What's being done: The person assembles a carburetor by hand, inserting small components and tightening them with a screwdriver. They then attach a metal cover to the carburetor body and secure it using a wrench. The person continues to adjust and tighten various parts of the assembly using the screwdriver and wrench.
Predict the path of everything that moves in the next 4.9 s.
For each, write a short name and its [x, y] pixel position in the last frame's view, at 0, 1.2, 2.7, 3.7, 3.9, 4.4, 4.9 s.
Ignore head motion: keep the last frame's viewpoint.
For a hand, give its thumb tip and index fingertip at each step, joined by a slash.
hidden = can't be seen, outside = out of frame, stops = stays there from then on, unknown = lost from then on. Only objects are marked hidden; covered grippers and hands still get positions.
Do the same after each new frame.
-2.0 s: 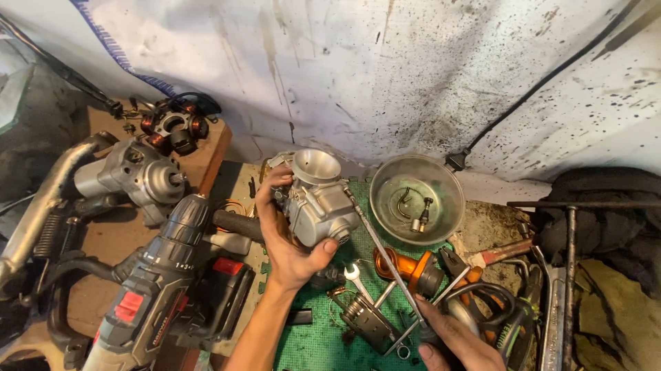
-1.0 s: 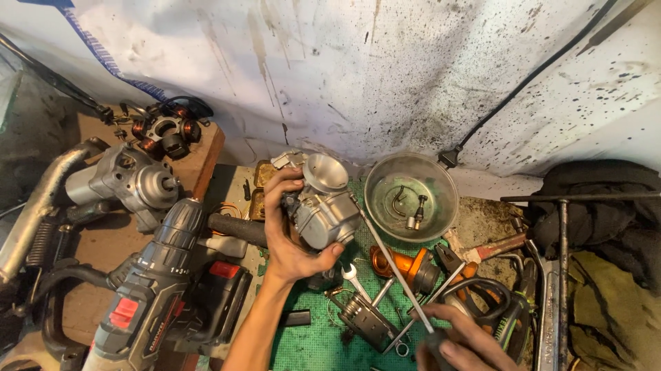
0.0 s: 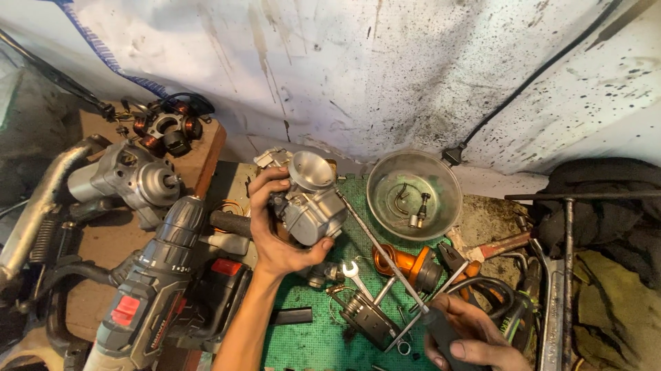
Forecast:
silver metal carburetor: [310, 200] [340, 139] [315, 191] [319, 186] [314, 176] [310, 156] [312, 167]
long screwdriver with black handle: [409, 288] [415, 251] [421, 282] [423, 247] [410, 232] [412, 207] [411, 218]
left hand: [331, 238]/[286, 183] [341, 195]/[312, 127] [332, 240]/[291, 194] [339, 231]/[299, 192] [333, 222]/[294, 184] [330, 200]/[288, 160] [332, 205]/[291, 170]
right hand: [457, 342]/[426, 318] [425, 299]/[438, 273] [450, 308]/[435, 287] [429, 253]/[425, 247] [409, 236]/[410, 225] [409, 207]/[405, 201] [392, 208]/[400, 196]

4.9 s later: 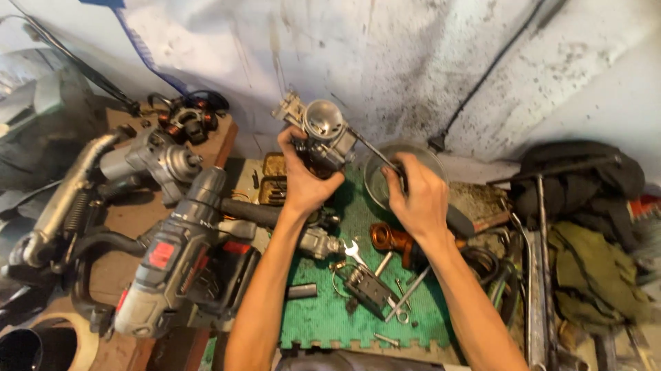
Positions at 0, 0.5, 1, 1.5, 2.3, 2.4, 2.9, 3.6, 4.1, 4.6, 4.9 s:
silver metal carburetor: [321, 134] [326, 130] [298, 146] [275, 143] [333, 139] [332, 132] [307, 135] [326, 130] [333, 131] [332, 127] [332, 121]
long screwdriver with black handle: [405, 176] [405, 171] [394, 192] [376, 178] [415, 180] [364, 173] [411, 170] [433, 187] [430, 184] [423, 174] [412, 176]
left hand: [337, 169]/[304, 134] [343, 171]/[308, 134] [321, 185]/[278, 149] [303, 179]/[258, 145] [367, 165]/[317, 136] [335, 154]/[319, 137] [336, 168]/[285, 133] [348, 170]/[303, 129] [350, 172]/[309, 129] [345, 169]/[311, 126] [347, 163]/[312, 123]
right hand: [389, 168]/[395, 158] [393, 165]/[398, 160] [374, 180]/[376, 175] [353, 167]/[355, 162] [368, 159]/[368, 156] [333, 168]/[328, 160] [379, 149]/[378, 139] [401, 163]/[407, 156] [397, 157]/[404, 150] [396, 157]/[400, 147] [390, 157]/[400, 143]

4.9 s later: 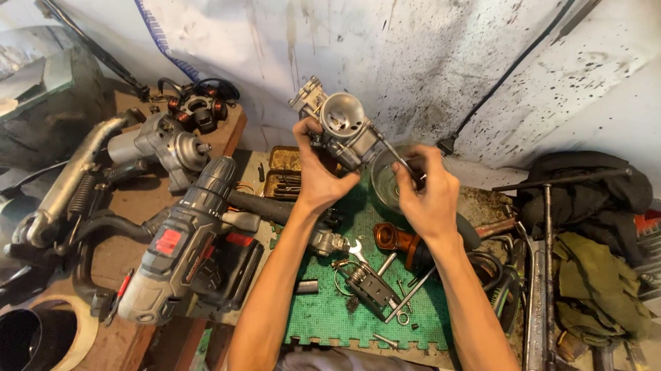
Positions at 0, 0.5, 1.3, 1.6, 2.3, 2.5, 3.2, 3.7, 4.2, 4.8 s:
silver metal carburetor: [340, 126] [343, 129] [336, 131] [338, 139] [403, 116] [375, 119] [383, 120] [365, 120] [310, 135] [298, 146]
long screwdriver with black handle: [419, 183] [420, 179] [420, 187] [433, 192] [477, 192] [457, 183] [461, 185] [447, 181] [398, 179] [383, 195]
left hand: [354, 168]/[320, 127] [359, 171]/[323, 132] [353, 171]/[316, 129] [362, 180]/[324, 142] [408, 165]/[384, 112] [380, 166]/[355, 118] [392, 166]/[366, 117] [377, 167]/[348, 120] [333, 172]/[294, 135] [319, 185]/[281, 148]
right hand: [398, 164]/[409, 150] [403, 158]/[406, 160] [393, 163]/[403, 156] [402, 166]/[407, 160] [456, 158]/[462, 153] [435, 155]/[438, 152] [441, 156]/[447, 154] [422, 157]/[435, 153] [372, 159]/[376, 156] [366, 175]/[363, 185]

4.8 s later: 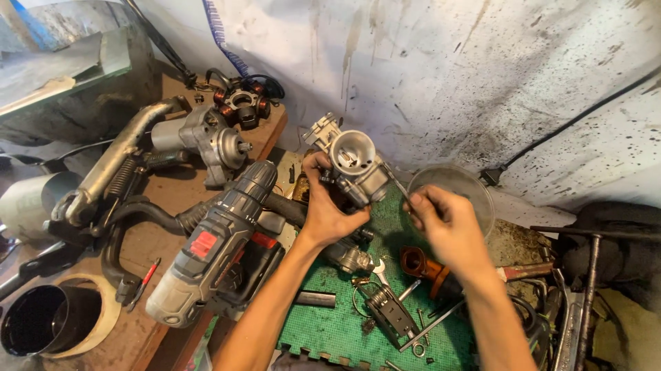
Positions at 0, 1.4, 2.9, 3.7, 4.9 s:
silver metal carburetor: [349, 163] [411, 172] [427, 180] [403, 177] [375, 162]
long screwdriver with black handle: [428, 227] [471, 245] [462, 254] [446, 267] [427, 271]
left hand: [364, 207]/[332, 163] [424, 216]/[391, 169] [430, 224]/[410, 178] [412, 217]/[388, 173] [385, 189]/[361, 157]
right hand: [413, 203]/[407, 212] [455, 209]/[450, 200] [444, 238]/[447, 226] [430, 285]/[472, 259] [439, 323]/[451, 298]

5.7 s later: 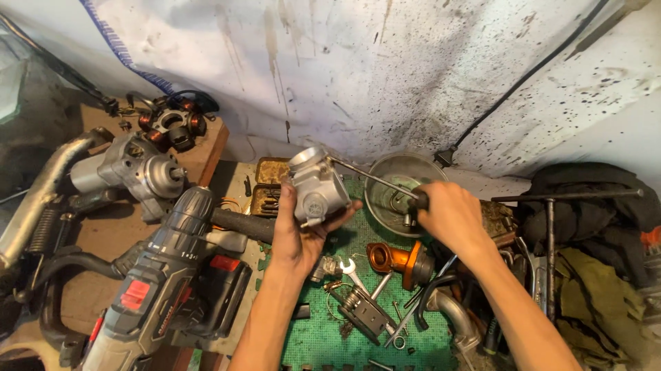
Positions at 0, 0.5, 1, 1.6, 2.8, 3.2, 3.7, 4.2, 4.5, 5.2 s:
silver metal carburetor: [316, 187] [306, 201] [326, 208] [332, 211] [338, 220] [345, 221] [344, 214] [303, 165] [306, 160] [307, 154]
long screwdriver with black handle: [411, 195] [387, 180] [387, 183] [405, 182] [449, 223] [445, 225] [418, 212] [374, 266] [372, 256] [375, 255]
small silver screw: hidden hidden hidden hidden [390, 235] [381, 233] [378, 226] [335, 180] [339, 176] [342, 177]
left hand: [281, 187]/[323, 177] [267, 219]/[306, 183] [276, 205]/[341, 184] [285, 214]/[340, 185] [303, 189]/[347, 191] [314, 192]/[358, 199] [320, 202]/[345, 198] [286, 145]/[300, 140] [291, 144]/[284, 136] [301, 153]/[277, 134]
right hand: [427, 213]/[420, 194] [407, 201]/[391, 177] [400, 195]/[397, 191] [406, 202]/[408, 192] [399, 247]/[406, 232] [384, 246]/[391, 239] [377, 233]/[386, 224] [375, 285]/[371, 245] [373, 276]/[371, 240] [374, 276]/[363, 248]

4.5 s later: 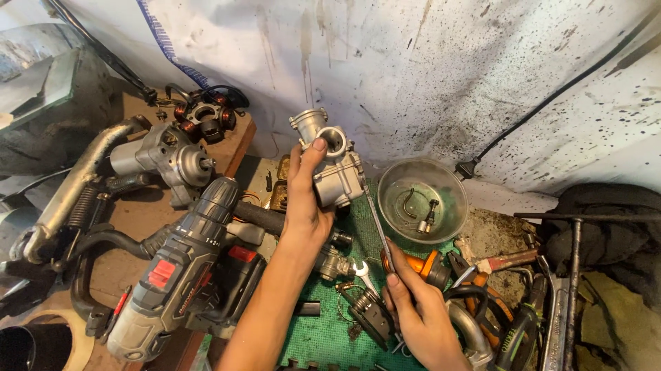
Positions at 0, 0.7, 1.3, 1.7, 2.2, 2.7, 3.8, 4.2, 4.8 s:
silver metal carburetor: [332, 161] [332, 155] [327, 153] [329, 154] [330, 155] [329, 152] [302, 124] [315, 141] [317, 146]
long screwdriver with black handle: [389, 260] [392, 259] [396, 257] [395, 259] [396, 259] [401, 254] [368, 243] [390, 255] [396, 259]
left hand: [320, 144]/[311, 136] [327, 154]/[303, 134] [326, 160]/[300, 123] [326, 162]/[304, 124] [328, 165]/[308, 124] [327, 164]/[304, 121] [301, 148]/[272, 84] [307, 140]/[288, 124] [312, 140]/[290, 131]
right hand: [390, 279]/[390, 243] [391, 280]/[381, 251] [396, 260]/[393, 260] [388, 263]/[396, 260] [389, 261]/[390, 252] [392, 249]/[391, 246] [361, 265]/[375, 239] [394, 294]/[411, 263] [424, 300]/[412, 285]

